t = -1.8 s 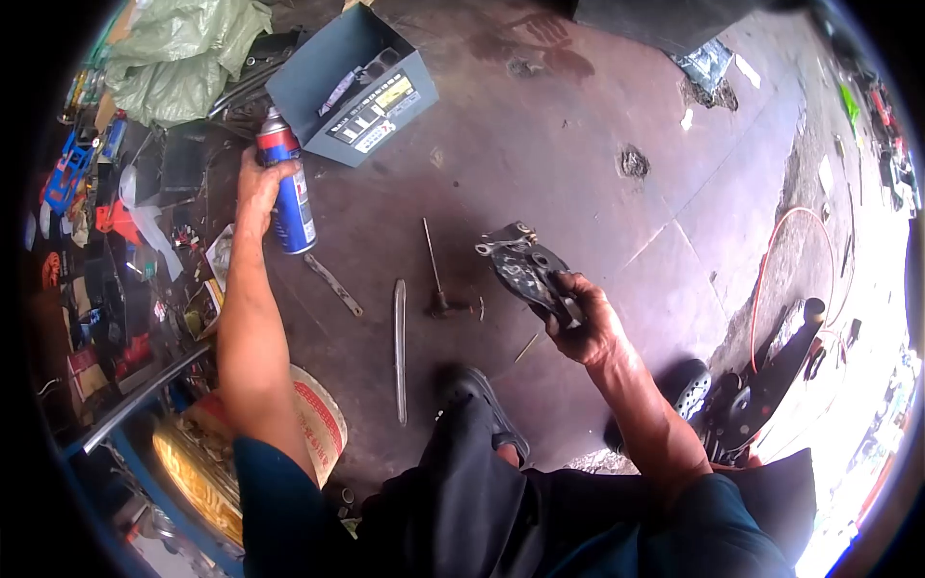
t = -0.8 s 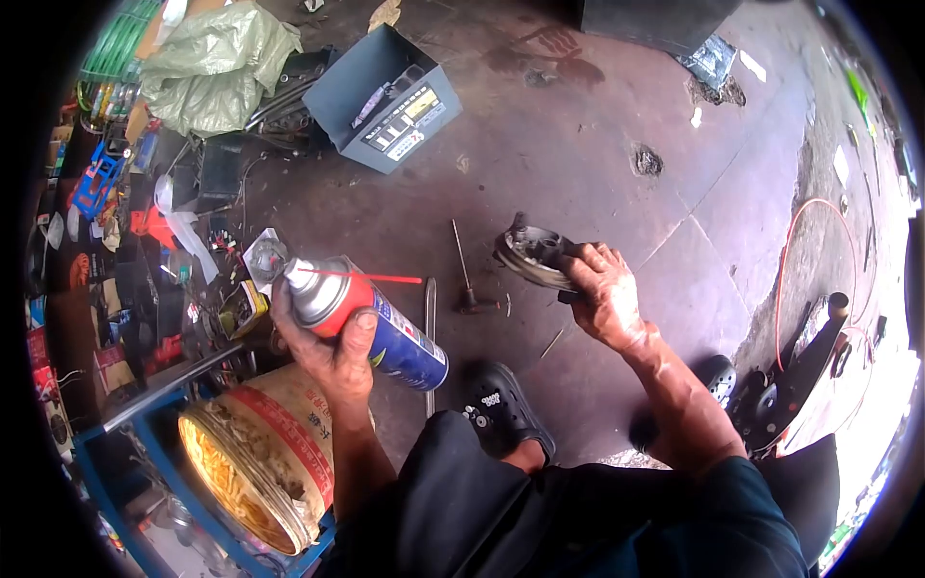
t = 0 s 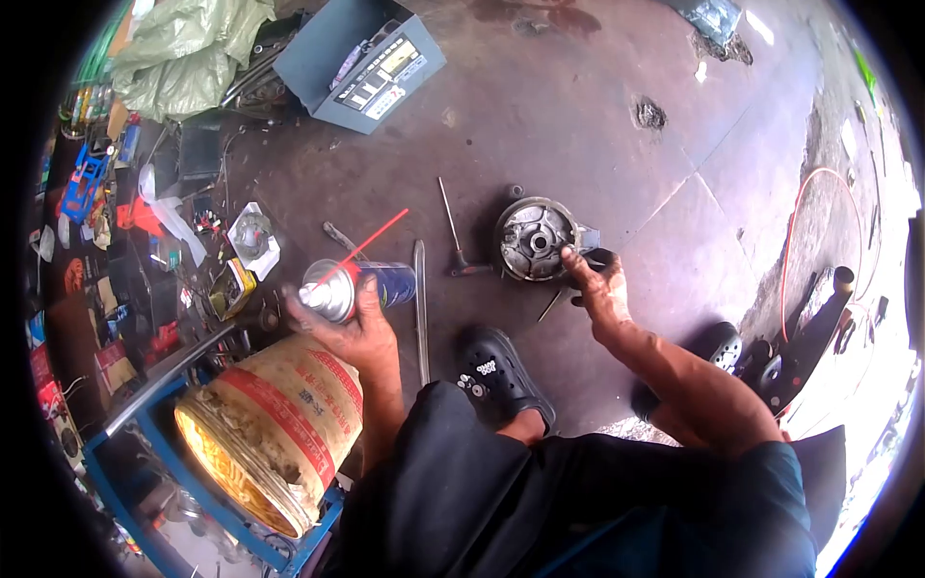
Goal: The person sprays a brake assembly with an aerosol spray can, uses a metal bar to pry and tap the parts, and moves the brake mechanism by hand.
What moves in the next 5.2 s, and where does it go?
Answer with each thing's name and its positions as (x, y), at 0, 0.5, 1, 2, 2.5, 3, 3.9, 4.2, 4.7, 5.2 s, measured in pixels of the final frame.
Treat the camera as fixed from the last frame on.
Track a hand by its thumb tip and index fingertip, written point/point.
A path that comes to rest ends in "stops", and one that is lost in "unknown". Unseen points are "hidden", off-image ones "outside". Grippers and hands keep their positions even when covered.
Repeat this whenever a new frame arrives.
blue aerosol spray can with red straw: (357, 288) (397, 255) (448, 270) stops
round black drum brake assembly: (539, 240) (549, 223) (558, 217) (541, 215) (538, 215) stops
left hand: (373, 276)/(284, 284) (425, 264)/(398, 220) (453, 283)/(477, 234) stops
right hand: (566, 252)/(586, 252) (567, 212)/(590, 194) (581, 214)/(583, 174) (561, 213)/(563, 174) (556, 215)/(557, 175) (553, 219)/(556, 178) stops

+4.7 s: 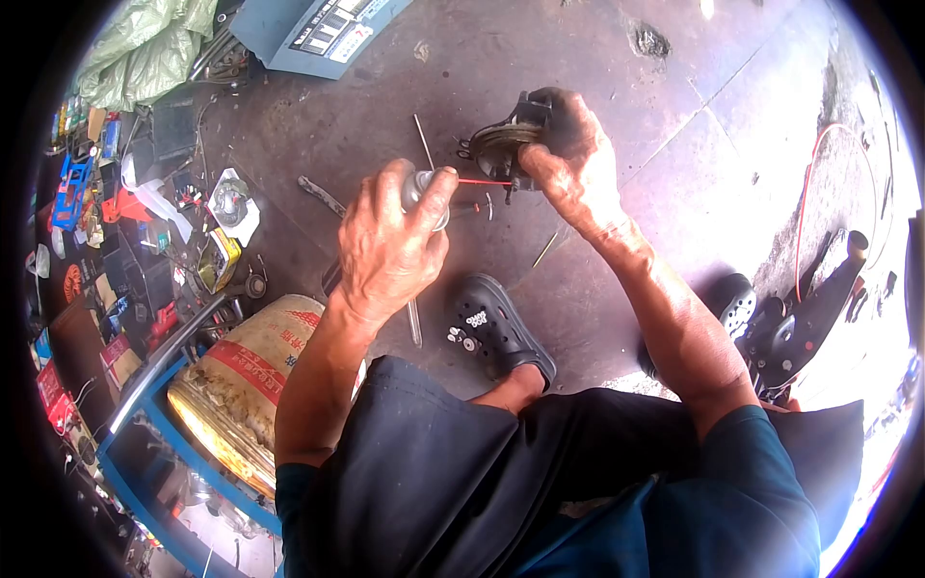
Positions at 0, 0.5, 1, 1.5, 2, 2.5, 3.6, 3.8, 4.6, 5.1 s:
blue aerosol spray can with red straw: (412, 210) (411, 210) (412, 207) (414, 208) (341, 214) (362, 248) (418, 206) (417, 207) (264, 198) (243, 178)
round black drum brake assembly: (516, 144) (515, 143) (515, 141) (515, 142) (519, 141) (518, 149) (508, 134) (507, 134) (523, 146) (560, 172)
right hand: (530, 149)/(535, 102) (536, 150)/(537, 99) (528, 144)/(533, 102) (531, 145)/(534, 100) (538, 142)/(543, 99) (529, 139)/(533, 102) (521, 131)/(529, 89) (519, 132)/(524, 91) (519, 125)/(542, 105) (593, 160)/(592, 134)

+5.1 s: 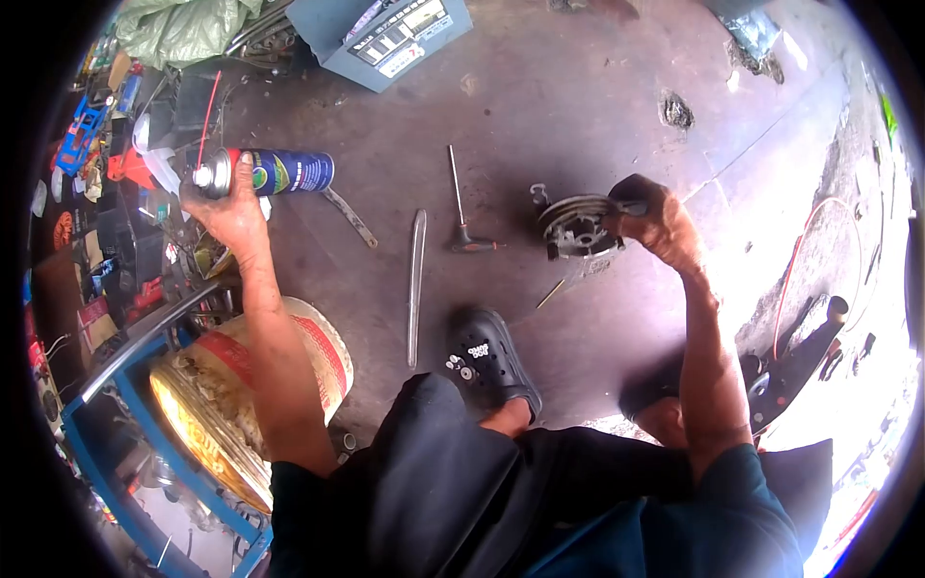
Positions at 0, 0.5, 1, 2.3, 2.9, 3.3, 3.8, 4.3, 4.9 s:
round black drum brake assembly: (582, 227) (576, 248) (589, 220) (587, 163) (608, 154) (591, 150) (616, 163) (630, 176) (628, 157)
long flat metal pry bar: (416, 288) (416, 288) (417, 272) (506, 120) (125, 209) hidden (474, 166) (67, 181) (449, 96)
left hand: (248, 152)/(192, 171) (247, 153)/(180, 165) (424, 344)/(399, 314) (455, 230)/(457, 221) (283, 169)/(304, 200) (305, 192)/(322, 176) (418, 241)/(404, 240) (226, 233)/(244, 252) (409, 209)/(399, 219)
right hand: (615, 221)/(616, 196) (597, 255)/(598, 242) (600, 243)/(614, 234) (636, 180)/(635, 180) (651, 184)/(663, 170) (638, 176)/(649, 158) (666, 192)/(670, 168) (673, 207)/(680, 179) (669, 189)/(677, 167)

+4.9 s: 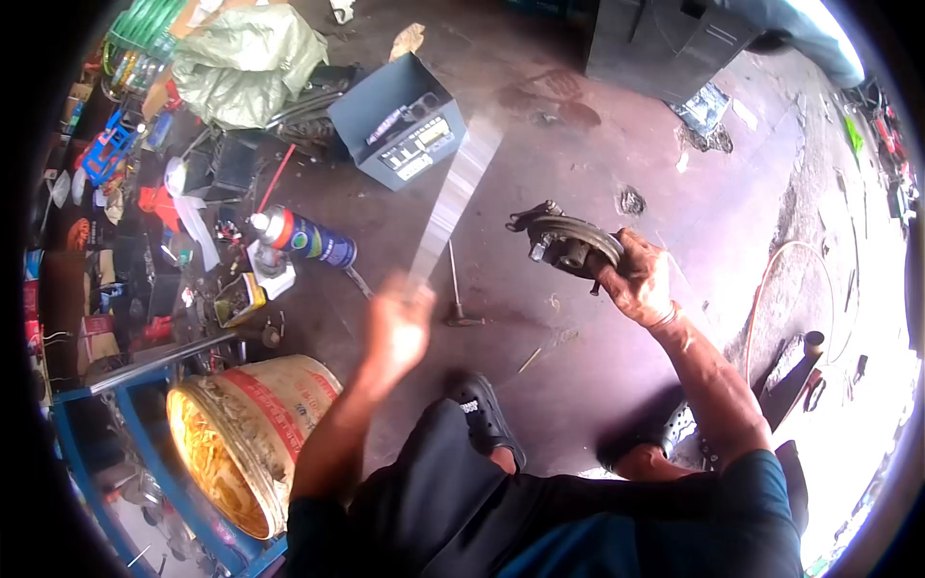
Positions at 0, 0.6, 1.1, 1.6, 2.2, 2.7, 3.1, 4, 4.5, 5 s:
round black drum brake assembly: (572, 244) (580, 241) (580, 238) (571, 251) (554, 273) (535, 266) (557, 263) (578, 208) (571, 203) (624, 192)
long flat metal pry bar: (452, 207) (512, 259) hidden hidden hidden (480, 216) (459, 175) (111, 317) (492, 262) (232, 208)
left hand: (424, 281)/(415, 289) (478, 321)/(473, 322) (494, 212)/(492, 224) unknown

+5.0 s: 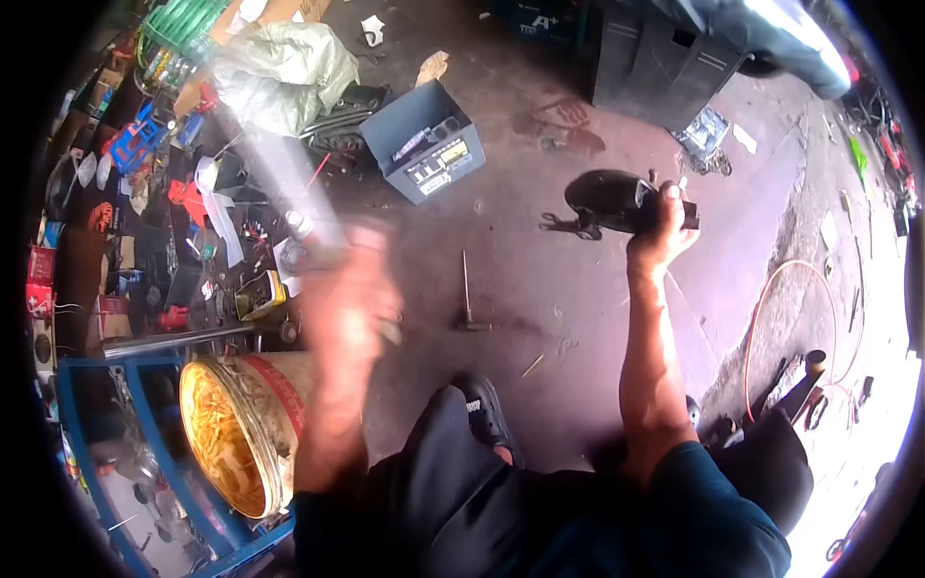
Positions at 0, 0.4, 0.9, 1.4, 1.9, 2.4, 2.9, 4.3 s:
round black drum brake assembly: (611, 202) (622, 206) (611, 210) (623, 212) (560, 245) (543, 266) (556, 261) (594, 235)
long flat metal pry bar: (293, 188) (284, 205) (543, 258) (469, 220) (518, 211) (448, 215) (498, 191) (496, 228)
left hand: (395, 251)/(403, 284) (382, 238)/(392, 272) (515, 282)/(511, 314) (511, 282)/(504, 288) (523, 282)/(507, 266) (483, 261)/(462, 265) (496, 243)/(485, 244) (451, 282)/(455, 300)
right hand: (668, 189)/(652, 196) (690, 195)/(671, 213) (689, 203)/(663, 190) (684, 218)/(658, 204) (608, 219)/(576, 225) (603, 272)/(588, 219) (583, 220)/(577, 234) (638, 215)/(634, 228)

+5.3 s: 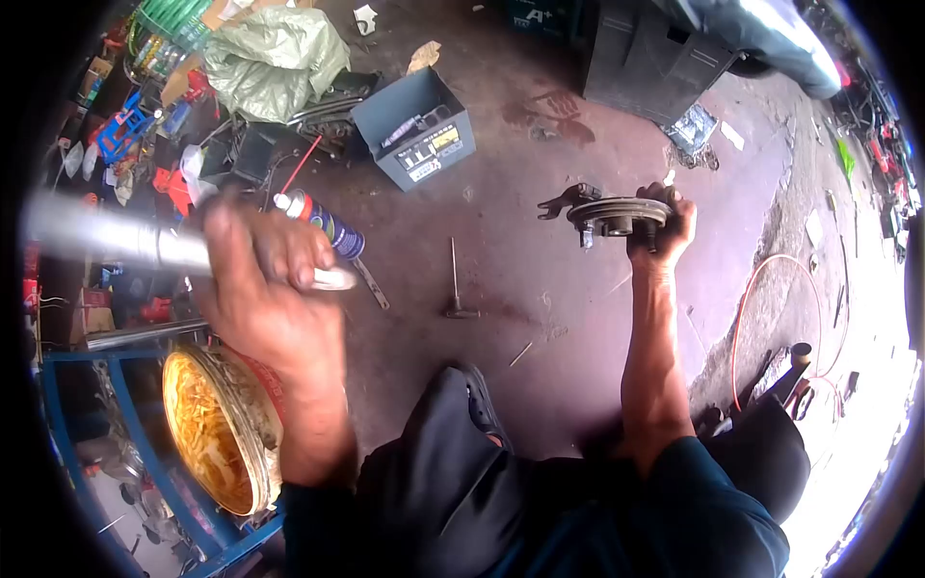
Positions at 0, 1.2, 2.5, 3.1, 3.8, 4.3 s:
round black drum brake assembly: (619, 217) (535, 236) (558, 211) (578, 197) (613, 226) (566, 262)
long flat metal pry bar: (166, 247) (467, 185) (448, 176) (516, 233) (465, 295) (440, 287)
left hand: (326, 220)/(360, 267) (490, 241)/(483, 238) (447, 257)/(445, 258) (485, 271)/(481, 290) (444, 340)/(431, 335) (534, 322)/(545, 308)
right hand: (681, 195)/(665, 210) (587, 225)/(563, 223) (584, 182)/(586, 193) (648, 176)/(638, 179) (677, 194)/(653, 197) (603, 190)/(567, 198)

